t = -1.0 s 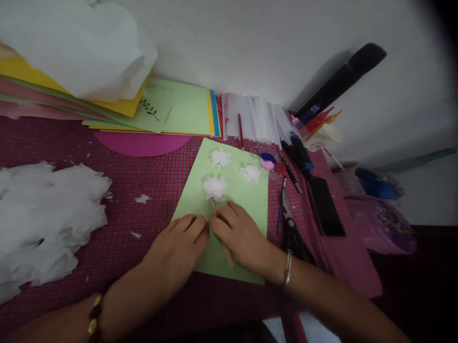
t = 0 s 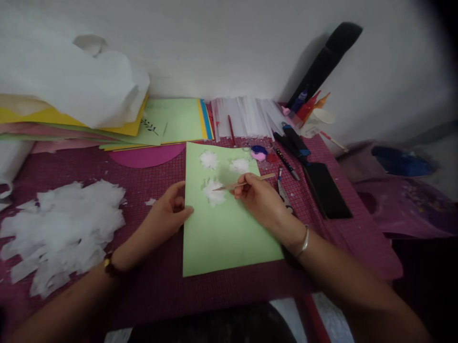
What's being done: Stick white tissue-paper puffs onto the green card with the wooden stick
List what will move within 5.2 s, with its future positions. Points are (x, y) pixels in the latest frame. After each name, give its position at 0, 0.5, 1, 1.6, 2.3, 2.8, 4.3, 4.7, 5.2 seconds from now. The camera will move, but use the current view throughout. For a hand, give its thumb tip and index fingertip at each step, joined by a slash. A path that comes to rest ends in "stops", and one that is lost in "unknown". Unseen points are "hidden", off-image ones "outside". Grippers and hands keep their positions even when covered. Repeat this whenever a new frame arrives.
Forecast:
pointed wooden stick: (245, 183) (242, 190) (244, 187) (236, 195) (235, 198) (234, 210) (245, 191) (244, 192) (243, 195)
left hand: (194, 207)/(192, 184) (182, 219)/(181, 193) (206, 201)/(207, 204) (193, 206)/(191, 208) (198, 210)/(200, 214) (192, 198)/(185, 204) (195, 205)/(208, 195) (196, 205)/(207, 196) (199, 207)/(208, 198)
right hand: (244, 175)/(240, 184) (234, 186)/(234, 196) (237, 182)/(236, 192) (223, 194)/(223, 201) (224, 197)/(225, 205) (223, 210)/(221, 217) (232, 189)/(235, 199) (231, 192)/(233, 205) (230, 195)/(231, 208)

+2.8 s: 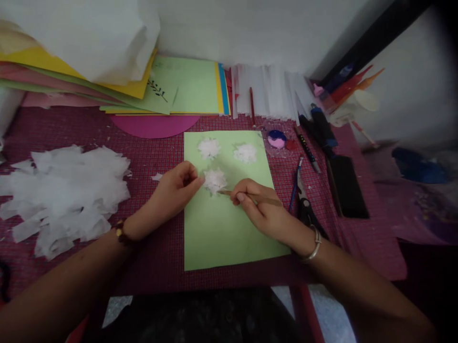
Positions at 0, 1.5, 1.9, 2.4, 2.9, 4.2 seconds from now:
pointed wooden stick: (250, 197) (266, 177) (263, 179) (261, 182) (267, 168) (264, 172)
left hand: (203, 179)/(194, 184) (205, 186)/(220, 178) (205, 186)/(219, 179) (208, 189)/(219, 180) (197, 194)/(209, 181) (180, 172)/(176, 175)
right hand: (239, 196)/(234, 203) (251, 174)/(252, 185) (248, 177)/(249, 191) (247, 180)/(246, 195) (255, 163)/(256, 173) (253, 169)/(252, 176)

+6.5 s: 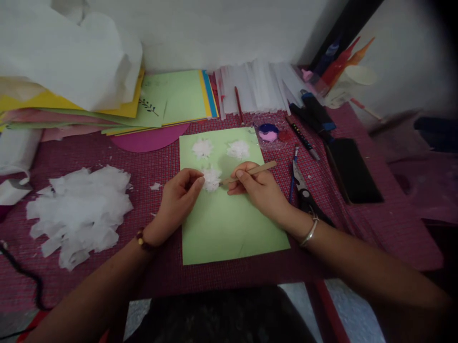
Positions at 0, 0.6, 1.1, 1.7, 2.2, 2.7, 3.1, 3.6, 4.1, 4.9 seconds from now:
pointed wooden stick: (248, 173) (255, 169) (249, 168) (253, 170) (260, 168) (284, 158) (289, 166) (277, 142) (271, 190) (295, 177)
left hand: (203, 179)/(204, 179) (184, 168)/(185, 172) (200, 182)/(205, 177) (197, 186)/(201, 184) (199, 182)/(184, 200) (167, 157)/(178, 178) (192, 189)/(195, 186) (197, 188)/(199, 193) (106, 173)/(105, 155) unknown
right hand: (235, 170)/(235, 177) (246, 162)/(246, 170) (237, 166)/(230, 174) (242, 166)/(235, 171) (249, 164)/(243, 168) (276, 155)/(270, 161) (280, 167)/(276, 172) (267, 139)/(262, 147) (254, 196)/(246, 193) (278, 179)/(269, 186)

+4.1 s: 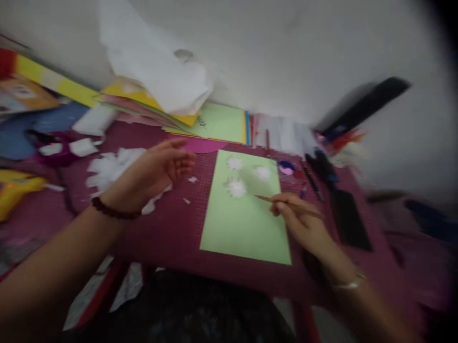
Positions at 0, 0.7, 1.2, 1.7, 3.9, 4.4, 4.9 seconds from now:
pointed wooden stick: (288, 206) (307, 201) (306, 195) (302, 195) (279, 204) stops
yellow hot glue gun: (13, 188) (13, 188) (13, 188) (13, 188) (13, 188) (108, 199) (226, 213)
right hand: (276, 205)/(269, 203) (296, 198)/(287, 202) (306, 191)/(293, 195) (295, 192)/(286, 193) unknown

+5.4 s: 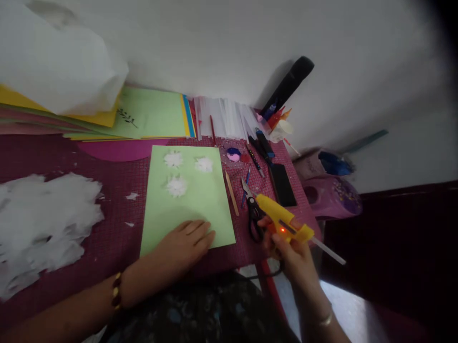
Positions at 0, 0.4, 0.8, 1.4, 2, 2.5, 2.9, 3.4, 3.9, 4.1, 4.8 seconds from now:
yellow hot glue gun: (282, 218) (239, 228) (237, 228) (238, 228) (236, 224) (235, 223) (241, 225) (241, 226) (235, 224) (234, 218) (232, 222)
left hand: (206, 247)/(216, 240) (197, 252)/(210, 248) (200, 254)/(211, 248) (202, 256)/(209, 249) (203, 255)/(209, 248) (204, 256)/(208, 250) (203, 254)/(207, 250) (201, 254)/(207, 252) (200, 253)/(210, 249) stops
right hand: (270, 232)/(262, 223) (232, 242)/(235, 239) (228, 236)/(237, 239) (232, 240)/(236, 239) (231, 236)/(234, 232) (229, 235)/(229, 229) (230, 236)/(235, 233) (228, 242)/(237, 239) (224, 238)/(232, 237) (225, 231)/(226, 225) (223, 233)/(226, 228)

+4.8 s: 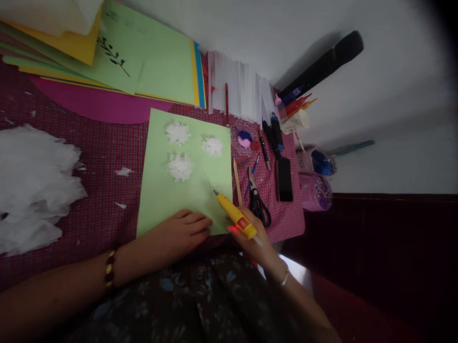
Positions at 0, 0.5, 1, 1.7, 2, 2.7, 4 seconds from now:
right hand: (227, 226)/(229, 220) (229, 223)/(232, 223) (229, 223)/(235, 225) (232, 221)/(235, 221) (230, 222)/(231, 218) (230, 222)/(231, 220) (232, 218)/(233, 214)

